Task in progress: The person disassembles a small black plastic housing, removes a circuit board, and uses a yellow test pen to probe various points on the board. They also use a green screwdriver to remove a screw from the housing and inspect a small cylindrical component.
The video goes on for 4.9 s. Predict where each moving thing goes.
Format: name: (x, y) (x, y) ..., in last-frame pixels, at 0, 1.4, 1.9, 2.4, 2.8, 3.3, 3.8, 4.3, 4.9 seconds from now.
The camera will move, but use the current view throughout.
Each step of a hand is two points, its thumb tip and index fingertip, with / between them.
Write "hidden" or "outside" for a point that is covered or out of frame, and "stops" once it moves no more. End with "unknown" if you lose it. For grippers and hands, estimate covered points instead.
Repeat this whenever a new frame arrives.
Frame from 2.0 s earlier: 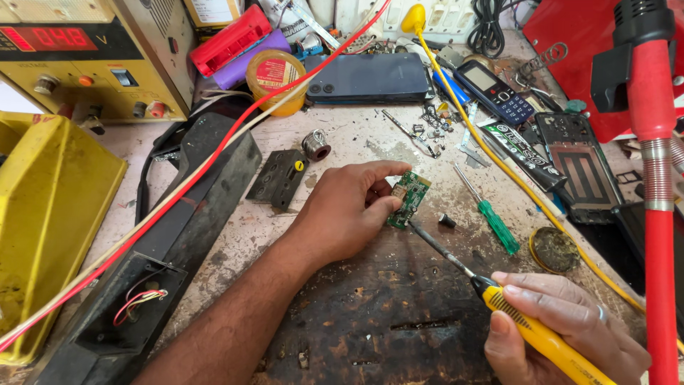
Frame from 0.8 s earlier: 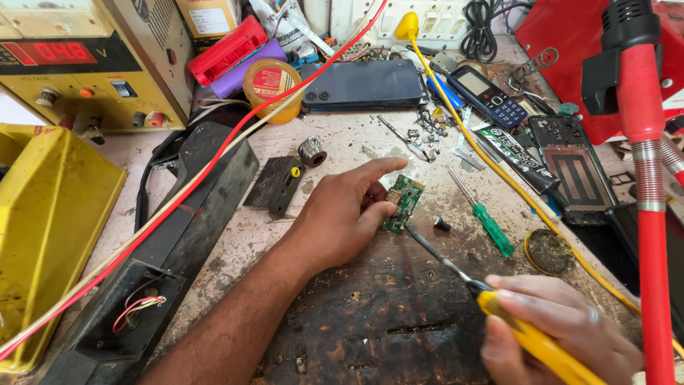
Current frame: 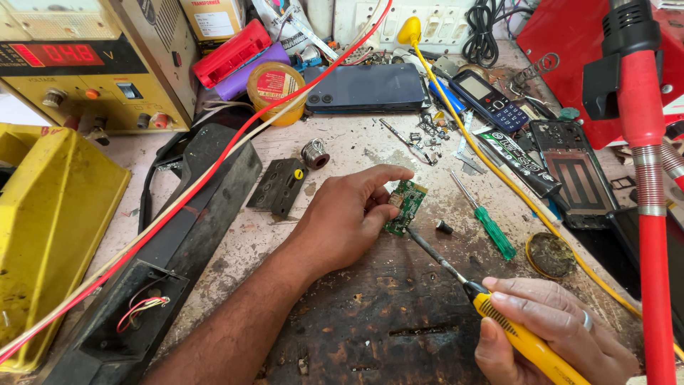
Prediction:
small green circuit board: (405, 207) (464, 207) (472, 209) (480, 214) (410, 191) (407, 201) (406, 196) (399, 201) (400, 201)
yellow soldering iron: (504, 320) (549, 238) (557, 241) (549, 238) (584, 268) outside (678, 314) (569, 320) (518, 315)
left hand: (393, 211)/(410, 173) (444, 227)/(454, 173) (451, 229)/(464, 175) (449, 236)/(472, 177) (412, 204)/(412, 159) (406, 210)/(399, 179) (402, 195)/(400, 165) (397, 198)/(396, 175) (398, 199)/(397, 175)
right hand: (485, 308)/(505, 290) (489, 241)/(537, 224) (493, 246)/(546, 229) (502, 242)/(537, 223) (560, 285)/(592, 252) outside outside/(675, 320) (569, 332)/(582, 318) (502, 309)/(520, 288)

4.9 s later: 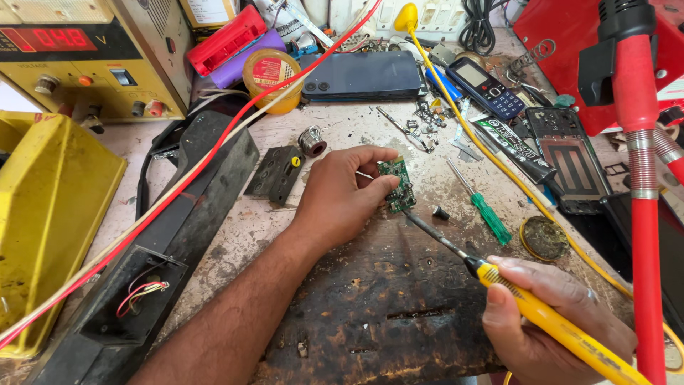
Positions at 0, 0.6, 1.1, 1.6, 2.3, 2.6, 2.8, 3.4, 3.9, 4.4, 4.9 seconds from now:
yellow soldering iron: (513, 291) (508, 288) (504, 292) (500, 287) (494, 285) (495, 286) (495, 285) (494, 285) stops
right hand: (497, 285)/(515, 264) (492, 283)/(508, 262) (493, 284)/(506, 266) (488, 281)/(503, 261) (481, 279)/(495, 261) (483, 282)/(498, 263) (484, 281)/(497, 262) (480, 278)/(494, 261) (478, 286)/(493, 266) stops

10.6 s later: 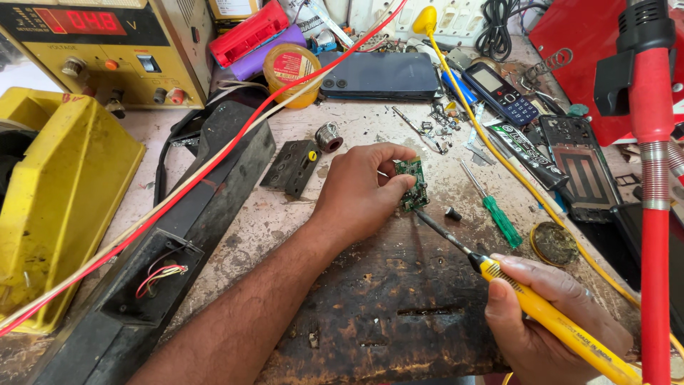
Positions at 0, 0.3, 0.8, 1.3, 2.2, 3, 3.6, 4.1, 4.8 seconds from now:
yellow soldering iron: (511, 287) (513, 286) (514, 287) (514, 285) (514, 287) (533, 299) (510, 284) (510, 290) (506, 288)
right hand: (500, 279)/(516, 262) (501, 277)/(517, 260) (502, 281)/(519, 264) (502, 280)/(517, 264) (502, 279)/(517, 263) (528, 291)/(538, 287) (499, 281)/(515, 264) stops

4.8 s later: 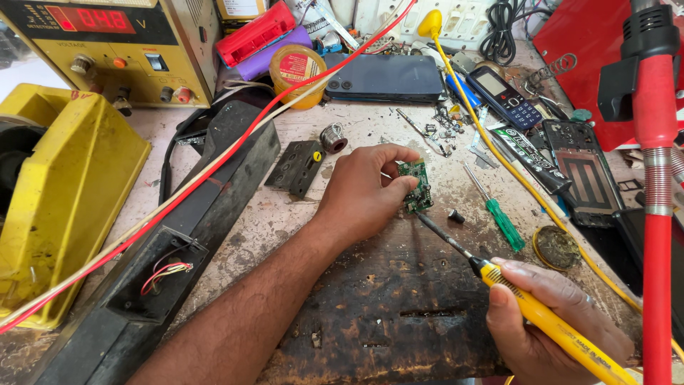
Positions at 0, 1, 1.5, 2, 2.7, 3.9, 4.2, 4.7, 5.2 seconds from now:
small green circuit board: (416, 186) (416, 187) (417, 187) (414, 186) (419, 193) (442, 181) (445, 182) (467, 168) (461, 168)
yellow soldering iron: (511, 291) (515, 291) (512, 295) (522, 296) outside (629, 57) (620, 63) stops
left hand: (413, 183)/(414, 161) (414, 184)/(414, 162) (414, 184)/(417, 161) (412, 183)/(412, 161) (418, 178)/(426, 162) (447, 220)/(458, 160) (446, 225)/(457, 148) (451, 188)/(441, 147) (449, 181)/(442, 151)
right hand: (500, 285)/(515, 267) (504, 284)/(520, 266) (500, 286)/(517, 267) (517, 294)/(532, 280) outside (601, 65)/(633, 47) (527, 155)/(520, 136) (496, 169)/(489, 160) (492, 170)/(489, 160)

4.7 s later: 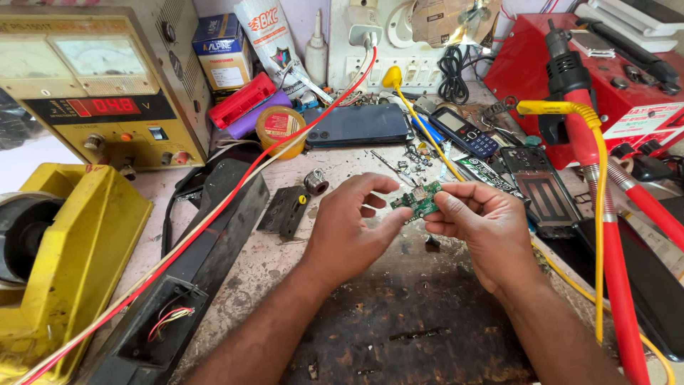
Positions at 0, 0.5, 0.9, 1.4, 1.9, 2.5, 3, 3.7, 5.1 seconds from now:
small green circuit board: (419, 200) (414, 200) (414, 201) (414, 201) (415, 202) (417, 202) (426, 211) (432, 210) (437, 214)
left hand: (406, 218)/(394, 185) (403, 212)/(395, 189) (402, 207)/(395, 189) (409, 211)/(399, 193) (392, 188)/(405, 194) (390, 189)/(405, 196) (396, 193)/(415, 202) (402, 194)/(422, 196) (433, 243)/(445, 193)
right hand: (443, 198)/(439, 191) (440, 199)/(438, 191) (444, 197)/(440, 190) (445, 196)/(440, 192) (446, 196)/(441, 191) (457, 192)/(440, 188) (462, 214)/(443, 186) (470, 220)/(453, 190) (448, 218)/(461, 202)

